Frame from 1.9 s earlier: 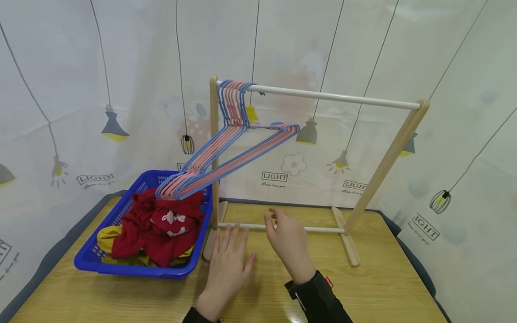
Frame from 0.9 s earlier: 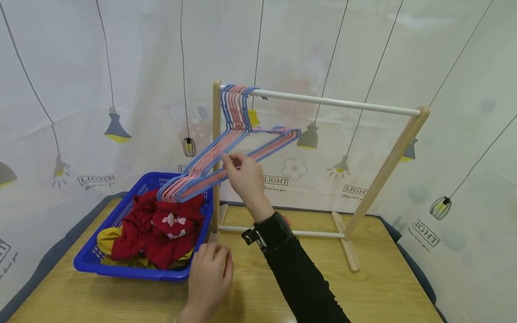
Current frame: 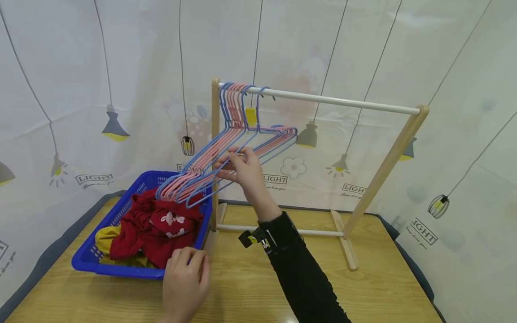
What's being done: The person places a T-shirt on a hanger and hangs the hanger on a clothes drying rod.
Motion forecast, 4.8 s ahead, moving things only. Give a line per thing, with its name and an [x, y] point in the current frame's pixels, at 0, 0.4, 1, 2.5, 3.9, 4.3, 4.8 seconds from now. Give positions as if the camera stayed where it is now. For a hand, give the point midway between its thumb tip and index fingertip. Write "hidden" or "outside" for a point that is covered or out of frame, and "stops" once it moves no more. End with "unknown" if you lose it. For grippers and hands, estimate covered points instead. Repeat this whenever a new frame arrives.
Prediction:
blue wire hanger: [252, 151] [255, 149] [266, 149] [293, 236] [299, 238] [300, 237] [304, 235]
red T-shirt: [158, 228] [158, 228] [158, 228] [158, 228] [161, 232] [165, 234] [174, 235]
left hand: [210, 252] [195, 249] [184, 247] [127, 180] [166, 215] [167, 215] [162, 228]
right hand: [231, 153] [237, 145] [251, 152] [294, 249] [315, 242] stops

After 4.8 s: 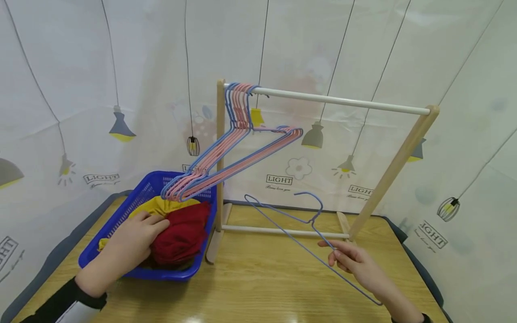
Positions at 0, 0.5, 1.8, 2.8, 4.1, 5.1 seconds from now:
blue wire hanger: [309, 237] [319, 235] [341, 232] [338, 235] [337, 238] [347, 238]
red T-shirt: [179, 235] [204, 251] [279, 273] [272, 277] [271, 279] [264, 276]
left hand: [167, 228] [190, 238] [267, 238] [247, 240] [244, 246] [256, 221]
right hand: [323, 243] [331, 241] [356, 236] [352, 240] [352, 245] [362, 244]

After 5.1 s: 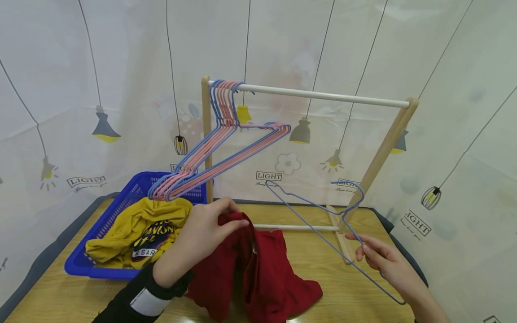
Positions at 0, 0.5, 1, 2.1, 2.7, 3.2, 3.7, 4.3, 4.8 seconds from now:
blue wire hanger: [335, 231] [335, 231] [352, 225] [344, 248] [332, 253] [324, 254] [313, 255] [300, 255] [300, 254]
red T-shirt: [254, 271] [255, 273] [252, 276] [252, 272] [251, 273] [258, 274] [265, 275] [267, 278] [268, 279]
left hand: [244, 218] [243, 228] [238, 233] [237, 213] [243, 215] [260, 219] [280, 223] [300, 231] [296, 233]
right hand: [349, 236] [350, 237] [365, 233] [369, 250] [354, 256] [345, 255] [333, 256] [322, 256] [321, 255]

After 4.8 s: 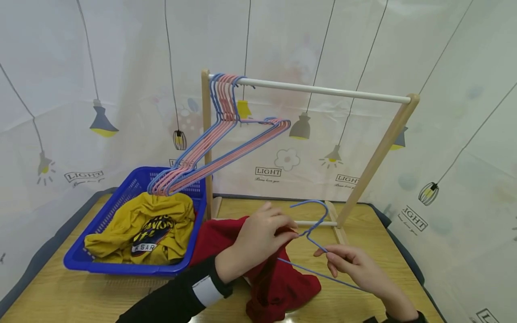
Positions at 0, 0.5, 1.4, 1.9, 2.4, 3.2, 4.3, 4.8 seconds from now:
red T-shirt: [268, 274] [265, 270] [258, 263] [259, 271] [263, 269] [258, 268] [260, 264] [261, 264]
left hand: [296, 229] [278, 229] [249, 213] [259, 226] [275, 227] [248, 229] [257, 219] [264, 224]

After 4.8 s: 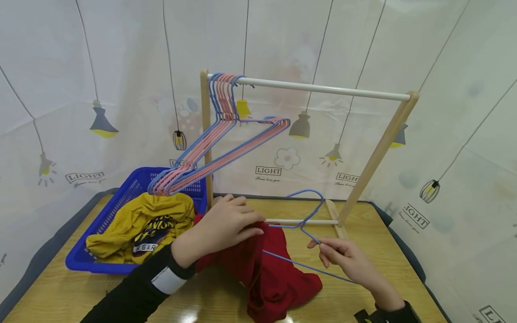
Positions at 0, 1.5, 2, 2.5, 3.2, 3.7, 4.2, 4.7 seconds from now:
blue wire hanger: [293, 243] [294, 244] [310, 244] [317, 240] [302, 239] [291, 241] [292, 237] [287, 230]
left hand: [264, 223] [272, 217] [263, 215] [257, 210] [270, 221] [284, 221] [279, 221] [272, 215]
right hand: [313, 243] [315, 243] [332, 242] [339, 236] [324, 235] [314, 235] [315, 232] [313, 220]

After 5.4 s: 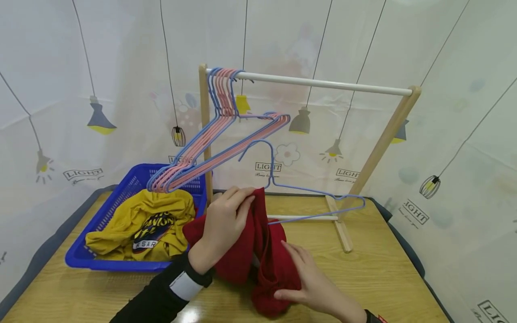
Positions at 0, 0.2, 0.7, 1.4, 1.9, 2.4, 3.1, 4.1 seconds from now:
blue wire hanger: [271, 199] [269, 199] [261, 197] [247, 195] [243, 203] [243, 206] [235, 213] [248, 227]
red T-shirt: [254, 248] [254, 247] [252, 243] [260, 240] [261, 241] [264, 242] [267, 237] [261, 250]
left hand: [255, 193] [254, 192] [247, 190] [230, 192] [230, 200] [240, 202] [232, 209] [245, 222]
right hand: [278, 258] [268, 264] [271, 253] [315, 222] [328, 210] [329, 209] [348, 205] [320, 217]

